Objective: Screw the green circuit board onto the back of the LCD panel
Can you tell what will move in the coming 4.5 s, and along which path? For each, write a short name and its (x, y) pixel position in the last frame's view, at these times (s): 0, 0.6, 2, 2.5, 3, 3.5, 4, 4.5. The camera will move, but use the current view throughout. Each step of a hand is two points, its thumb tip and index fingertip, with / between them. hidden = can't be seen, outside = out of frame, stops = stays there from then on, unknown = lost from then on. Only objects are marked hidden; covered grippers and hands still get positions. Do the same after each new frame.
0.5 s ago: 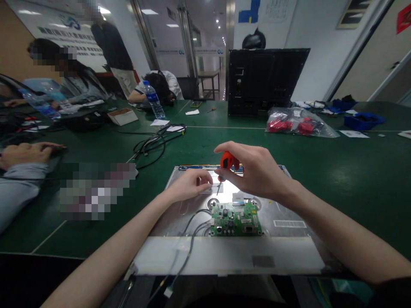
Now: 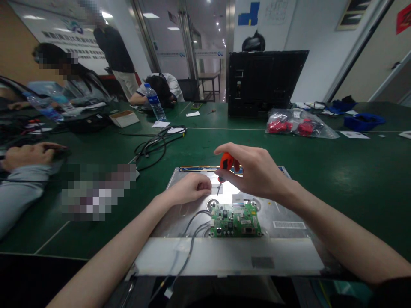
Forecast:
orange and black screwdriver: (224, 169) (224, 168) (224, 183) (222, 192) (216, 201) (214, 207) stops
left hand: (209, 192)/(206, 196) (209, 227)/(212, 236) (208, 235)/(211, 243) (210, 234)/(212, 240) (209, 235)/(213, 240) (207, 234)/(211, 241) (207, 234)/(212, 238) (206, 233)/(210, 240)
right hand: (220, 170)/(214, 155) (217, 170)/(213, 155) (217, 189)/(211, 174) (215, 204)/(206, 188) (213, 213)/(205, 200) (210, 218)/(201, 205) (207, 225)/(197, 203) (208, 219)/(196, 203)

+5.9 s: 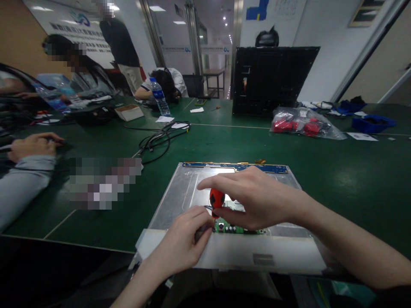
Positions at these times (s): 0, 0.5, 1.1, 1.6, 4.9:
right hand: (216, 210)/(199, 194) (217, 212)/(197, 191) (215, 212)/(197, 191) (217, 211)/(199, 192) (219, 199)/(203, 183)

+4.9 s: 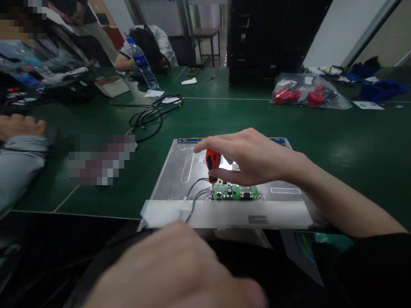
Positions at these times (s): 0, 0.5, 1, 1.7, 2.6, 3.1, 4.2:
orange and black screwdriver: (213, 166) (214, 163) (214, 165) (214, 174) (209, 174) (212, 172) (215, 175)
right hand: (213, 168)/(195, 153) (215, 168)/(198, 154) (215, 169)/(199, 157) (210, 180)/(204, 172) (210, 186)/(198, 170) (208, 181)/(203, 169) (218, 181)/(201, 171)

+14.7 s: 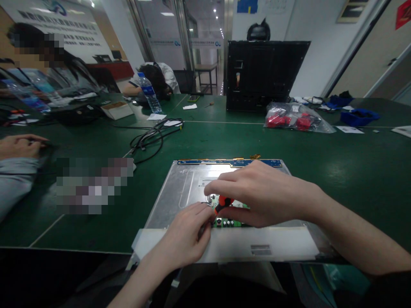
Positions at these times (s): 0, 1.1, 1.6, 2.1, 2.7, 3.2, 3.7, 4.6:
right hand: (220, 212)/(211, 202) (220, 208)/(210, 196) (224, 209)/(209, 198) (228, 211)/(213, 203) (226, 213)/(212, 202) (217, 217)/(215, 203) (221, 210)/(214, 202) (226, 215)/(213, 207)

